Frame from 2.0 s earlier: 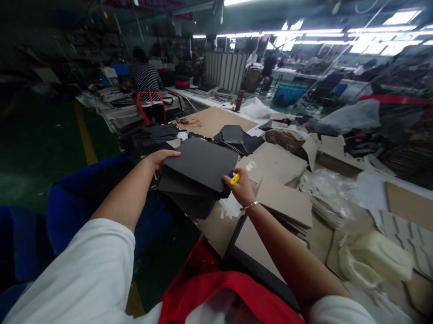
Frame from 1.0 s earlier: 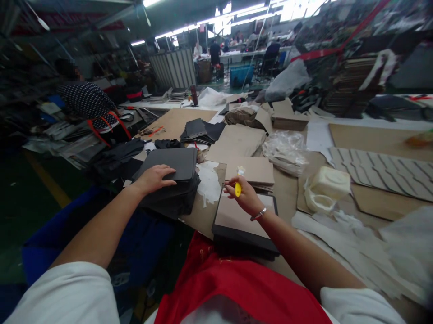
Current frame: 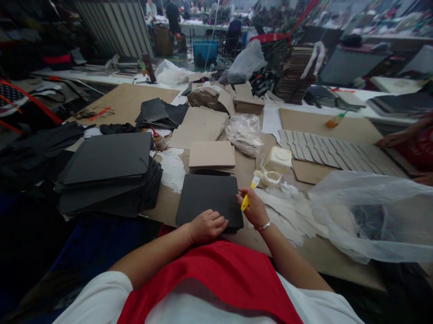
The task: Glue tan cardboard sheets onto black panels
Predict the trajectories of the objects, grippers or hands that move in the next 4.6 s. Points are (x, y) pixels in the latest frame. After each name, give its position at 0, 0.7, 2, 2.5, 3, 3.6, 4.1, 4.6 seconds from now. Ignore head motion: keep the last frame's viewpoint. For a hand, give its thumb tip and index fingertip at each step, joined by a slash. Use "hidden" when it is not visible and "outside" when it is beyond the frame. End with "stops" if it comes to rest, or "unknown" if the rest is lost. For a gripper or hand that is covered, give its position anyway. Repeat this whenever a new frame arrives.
yellow-handled glue brush: (248, 195) (198, 182) (212, 163) (203, 144) (228, 149) (260, 156) (262, 155) (242, 159)
left hand: (222, 229)/(227, 224) (220, 229)/(226, 219) (223, 222)/(225, 212) (224, 169)/(220, 162) (219, 167)/(218, 161) (217, 167)/(215, 161) (216, 167)/(217, 160) (210, 154)/(213, 153)
right hand: (238, 197)/(240, 192) (193, 179)/(195, 183) (206, 160)/(207, 164) (198, 145)/(199, 145) unknown

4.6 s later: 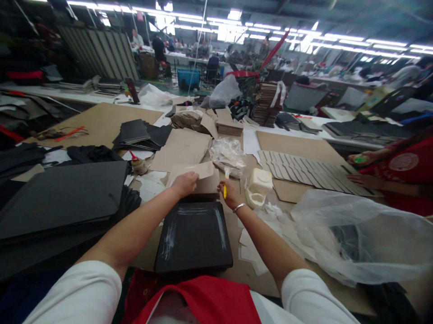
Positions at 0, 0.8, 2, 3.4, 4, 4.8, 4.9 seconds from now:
yellow-handled glue brush: (225, 184) (245, 209) (233, 222) (231, 218) (222, 214) (236, 207) (246, 206)
tan cardboard sheet: (191, 173) (199, 204) (193, 227) (189, 227) (194, 228) stops
left hand: (193, 182)/(195, 180) (163, 212)/(166, 208) (167, 234)/(161, 244) (165, 233)/(160, 231) (195, 238)/(195, 224) (195, 242)/(199, 235) (195, 242)/(198, 235)
right hand: (220, 186)/(220, 185) (232, 212)/(240, 207) (223, 227)/(226, 221) (220, 226)/(225, 216) (212, 217)/(213, 208) (231, 204)/(233, 205) (244, 201)/(241, 203)

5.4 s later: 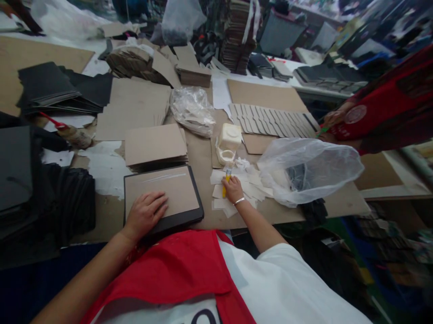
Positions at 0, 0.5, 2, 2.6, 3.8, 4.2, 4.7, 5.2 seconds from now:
yellow-handled glue brush: (226, 182) (226, 183) (163, 170) (182, 166) (188, 164) (195, 162) (180, 176) (166, 178)
black panel: (12, 166) (12, 166) (12, 166) (12, 166) (12, 166) (12, 166) (12, 166) outside
translucent white strip: hidden hidden (157, 208) (165, 209) (152, 176) (153, 176) (144, 178) (144, 178)
left hand: (166, 207)/(168, 199) (164, 205)/(167, 198) (145, 203)/(149, 206) (147, 200)/(149, 205) (131, 180)/(126, 188) (139, 181)/(129, 168) (125, 210)/(108, 197) (9, 205)/outside
right hand: (227, 185)/(222, 183) (225, 183)/(221, 183) (159, 161)/(158, 169) (172, 169)/(172, 166) (179, 170)/(182, 165) (181, 169)/(183, 163) (182, 185)/(174, 183) (154, 188)/(153, 180)

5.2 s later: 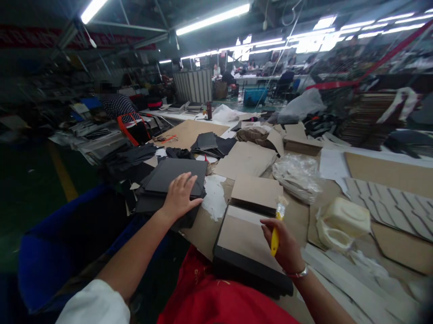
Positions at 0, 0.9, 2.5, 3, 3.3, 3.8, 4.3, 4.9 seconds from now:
yellow-handled glue brush: (277, 227) (299, 252) (360, 257) (370, 255) (321, 224) (256, 184) (264, 174) (298, 202)
black panel: (176, 176) (238, 230) (250, 243) stops
left hand: (200, 197)/(196, 182) (263, 283)/(265, 277) unknown
right hand: (264, 229)/(264, 222) (283, 251)/(287, 245) (357, 260)/(351, 254) (367, 250)/(361, 252) unknown

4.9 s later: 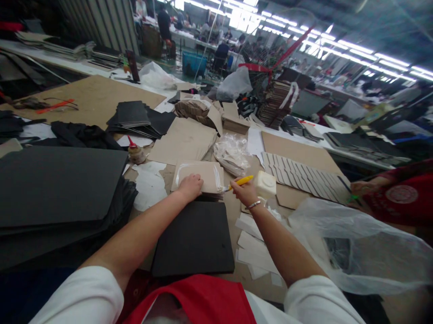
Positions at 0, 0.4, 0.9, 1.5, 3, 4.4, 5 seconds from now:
yellow-handled glue brush: (236, 184) (209, 158) (253, 160) (241, 207) (237, 232) (233, 226) (207, 209)
tan cardboard sheet: (198, 177) (198, 177) (199, 174) (195, 175) (195, 230) stops
left hand: (200, 192)/(200, 186) (202, 189)/(202, 189) (199, 185)/(200, 186) (190, 198)/(183, 197) (163, 233)/(157, 245) (164, 235)/(157, 244) (175, 242)/(178, 239)
right hand: (232, 180)/(231, 184) (205, 157)/(205, 160) (249, 156)/(245, 157) (229, 204)/(235, 202) (227, 234)/(229, 230) (223, 233)/(225, 226) (206, 204)/(200, 206)

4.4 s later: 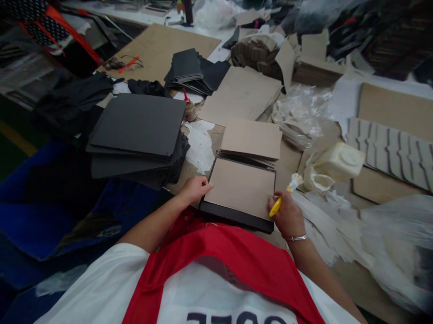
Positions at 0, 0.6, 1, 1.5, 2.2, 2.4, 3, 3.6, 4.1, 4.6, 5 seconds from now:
yellow-handled glue brush: (284, 196) (264, 169) (279, 171) (331, 224) (332, 224) (345, 238) (279, 192) (284, 169) (283, 169) (257, 181) (291, 181)
translucent white strip: hidden hidden hidden (345, 221) (367, 229) (386, 244) (271, 177) (253, 155) (254, 156) (261, 167) (261, 199)
left hand: (212, 185)/(206, 191) (222, 193)/(224, 192) (224, 197)/(224, 192) (227, 199)/(224, 192) (277, 212)/(275, 187) (301, 215)/(288, 201) (232, 180)/(227, 176) (221, 165)/(218, 171) (223, 164)/(217, 171) (239, 189)/(241, 173) (188, 175)/(187, 161)
right hand: (270, 200)/(274, 195) (265, 161)/(254, 165) (269, 166)/(268, 170) (328, 216)/(325, 207) (324, 222)/(319, 215) (322, 228)/(323, 221) (265, 199)/(266, 189) (270, 171)/(274, 166) (269, 172)/(272, 165) (256, 186)/(252, 179) (271, 184)/(276, 173)

